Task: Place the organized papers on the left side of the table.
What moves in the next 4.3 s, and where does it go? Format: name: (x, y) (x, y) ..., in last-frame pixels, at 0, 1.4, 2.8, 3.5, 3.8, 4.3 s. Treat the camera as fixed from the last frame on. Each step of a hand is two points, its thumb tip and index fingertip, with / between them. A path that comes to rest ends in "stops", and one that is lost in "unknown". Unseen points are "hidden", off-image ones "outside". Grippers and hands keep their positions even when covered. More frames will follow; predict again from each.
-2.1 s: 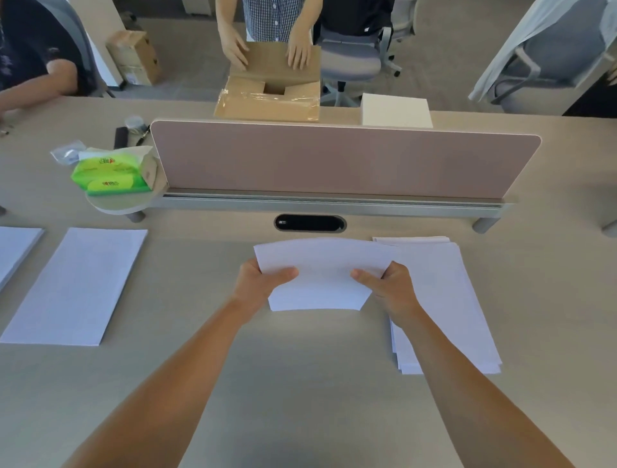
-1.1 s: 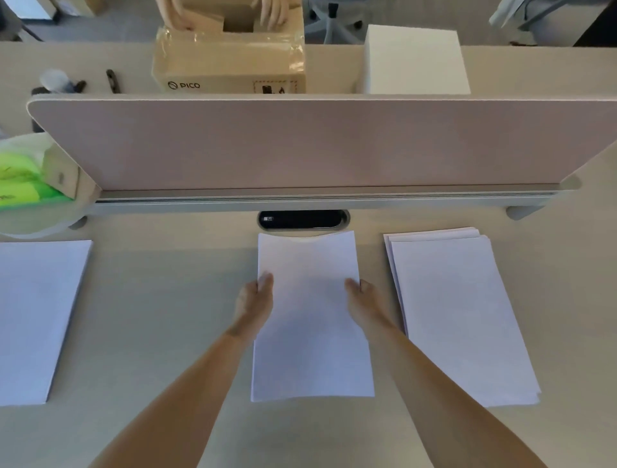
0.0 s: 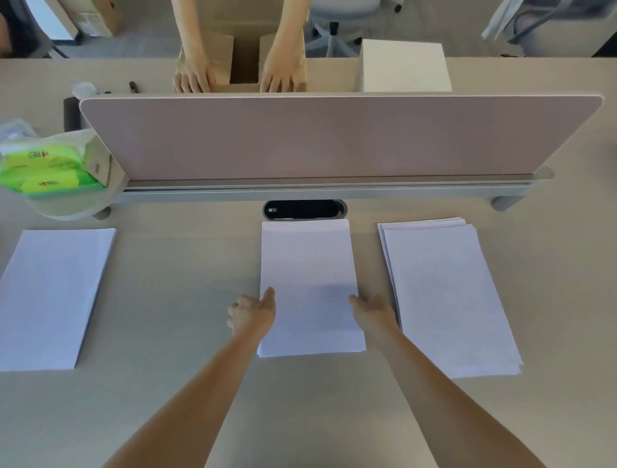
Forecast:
loose pile of white paper: (447, 295) (436, 297) (436, 300) (439, 302) (401, 268) (400, 296)
stack of white paper: hidden hidden hidden hidden (455, 299) (467, 303)
left hand: (267, 289)/(250, 304) (420, 275)/(414, 288) (422, 280)/(420, 291) (417, 279)/(412, 290) (409, 281)/(410, 292) (414, 279)/(408, 286)
right hand: (352, 296)/(359, 310) (475, 288)/(481, 291) (475, 294)/(491, 265) (472, 282)/(468, 283) (487, 291)/(479, 284) (500, 300)/(494, 298)

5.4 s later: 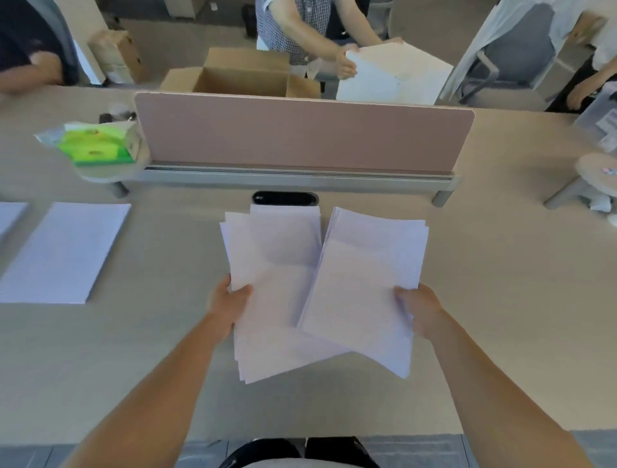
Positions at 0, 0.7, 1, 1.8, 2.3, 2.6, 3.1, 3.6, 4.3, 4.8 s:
loose pile of white paper: (272, 294) (185, 329) (177, 335) (151, 344) stops
stack of white paper: (366, 285) (267, 319) (278, 312) (432, 266) (443, 253) (448, 241) (441, 241) stops
left hand: (251, 289)/(249, 279) (131, 348)/(122, 353) (160, 318)/(131, 328) (401, 260)/(401, 247) (430, 250)/(401, 233) (432, 238)/(416, 223) (426, 241)/(410, 229) (425, 242)/(406, 231) (430, 237)/(408, 231) (432, 239)/(410, 227)
right hand: (395, 290)/(393, 289) (297, 312)/(297, 306) (311, 302)/(310, 295) (459, 261)/(461, 252) (465, 250)/(470, 240) (472, 235)/(475, 227) (489, 214)/(503, 189) (465, 218)/(475, 197) (466, 219)/(473, 199) (469, 244)/(461, 230)

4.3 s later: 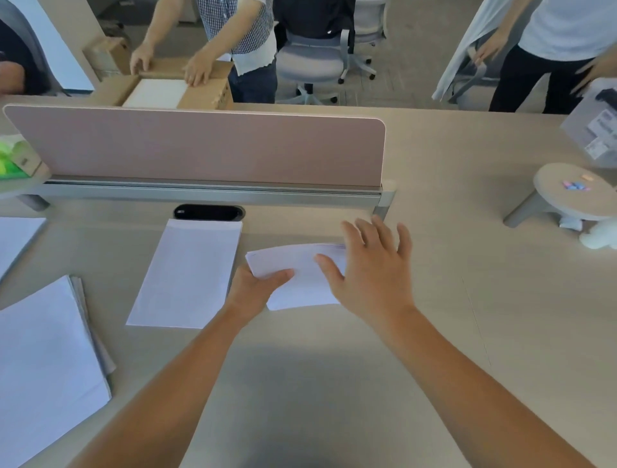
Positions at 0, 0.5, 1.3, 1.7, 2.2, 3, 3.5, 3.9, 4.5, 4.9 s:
stack of white paper: (307, 276) (319, 275) (340, 263) (355, 249) (371, 251) (379, 254) (381, 248) (390, 289) (405, 296) (405, 289)
left hand: (294, 273)/(287, 261) (299, 274)/(291, 256) (322, 258)/(316, 252) (333, 232)/(333, 232) (345, 251)/(342, 245) (352, 253)/(352, 248) (356, 251)/(356, 247) (370, 256)/(364, 260) (381, 258)/(374, 275) (378, 268)/(371, 279)
right hand: (323, 254)/(348, 227) (347, 280)/(347, 261) (371, 265)/(370, 281) (392, 247)/(388, 239) (402, 258)/(407, 246) (406, 264)/(406, 258) (412, 254)/(409, 250) (433, 256)/(433, 273) (448, 267)/(440, 279) (443, 268)/(458, 278)

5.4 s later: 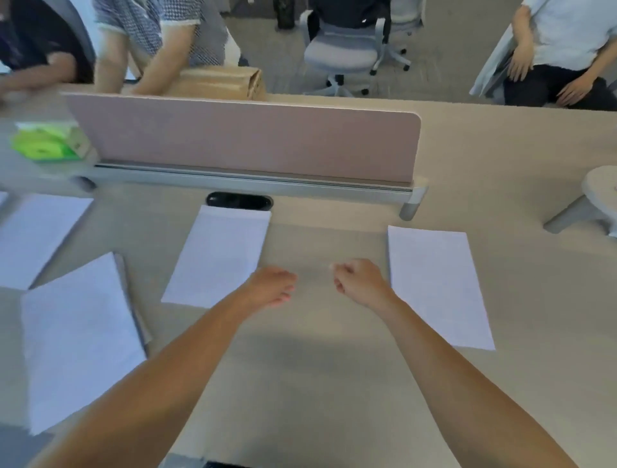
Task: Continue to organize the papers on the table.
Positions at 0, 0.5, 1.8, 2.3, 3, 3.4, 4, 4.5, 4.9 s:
loose pile of white paper: (79, 336) (79, 336) (96, 336) (94, 334) (107, 323) stops
stack of white paper: hidden hidden (63, 331) (121, 300) (112, 288) (191, 277) (375, 298) (376, 333) (375, 338)
left hand: (296, 279)/(293, 282) (68, 309)/(70, 330) (25, 331)/(23, 339) (50, 340)/(25, 339) (27, 249)/(58, 274) (152, 252)/(163, 249) (332, 300)/(327, 287) (352, 324)/(344, 303) (353, 320)/(351, 296)
right hand: (332, 266)/(339, 289) (120, 301)/(131, 317) (82, 310)/(73, 309) (141, 287)/(147, 278) (137, 277)/(136, 267) (232, 298)/(219, 279) (416, 331)/(413, 316) (419, 333)/(416, 324) (417, 329)/(419, 320)

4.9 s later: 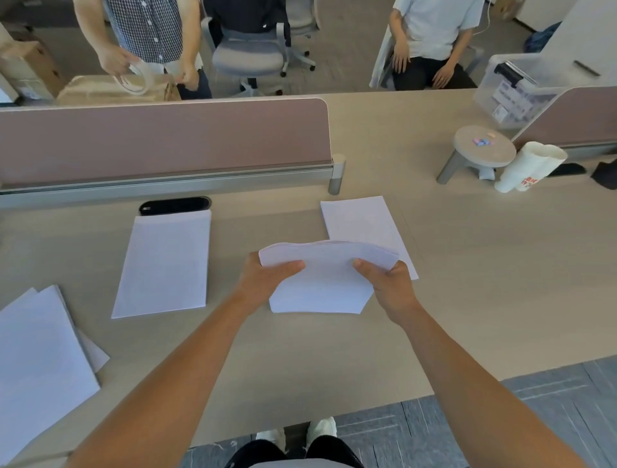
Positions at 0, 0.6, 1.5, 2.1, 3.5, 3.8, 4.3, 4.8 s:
stack of white paper: (324, 277) (324, 286) (322, 290) (321, 288) (365, 273) (430, 250) (501, 217) (462, 241)
left hand: (304, 265)/(299, 250) (300, 283)/(297, 267) (300, 283)/(296, 274) (299, 288)/(293, 269) (338, 262)/(334, 248) (402, 234)/(399, 234) (480, 186)/(472, 189) (446, 210)/(432, 219)
right hand: (354, 262)/(354, 255) (352, 278)/(359, 266) (404, 244)/(371, 259) (345, 282)/(350, 270) (401, 260)/(407, 244) (471, 232)/(480, 217) (534, 187)/(526, 191) (482, 217)/(476, 221)

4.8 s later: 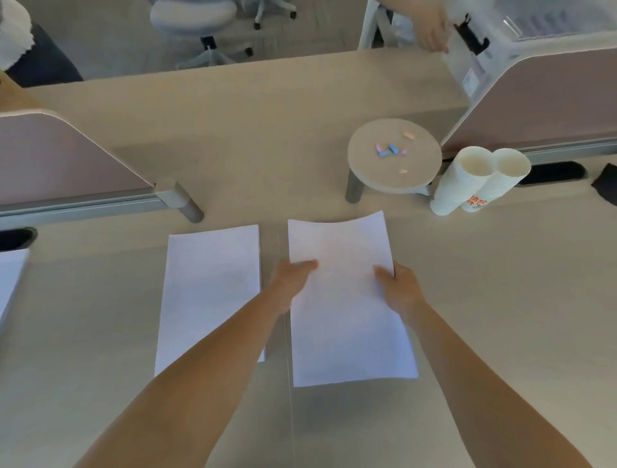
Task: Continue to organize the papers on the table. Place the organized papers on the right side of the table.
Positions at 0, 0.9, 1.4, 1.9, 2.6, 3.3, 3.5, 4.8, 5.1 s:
loose pile of white paper: outside outside outside outside outside outside outside outside (65, 397)
stack of white paper: (347, 299) (350, 283) (324, 321) stops
left hand: (318, 259)/(310, 265) (308, 264)/(301, 271) (248, 302)/(249, 303) outside outside outside outside outside outside
right hand: (376, 267)/(371, 271) (388, 254)/(391, 259) (326, 280)/(330, 297) outside outside outside outside outside outside/(3, 461)

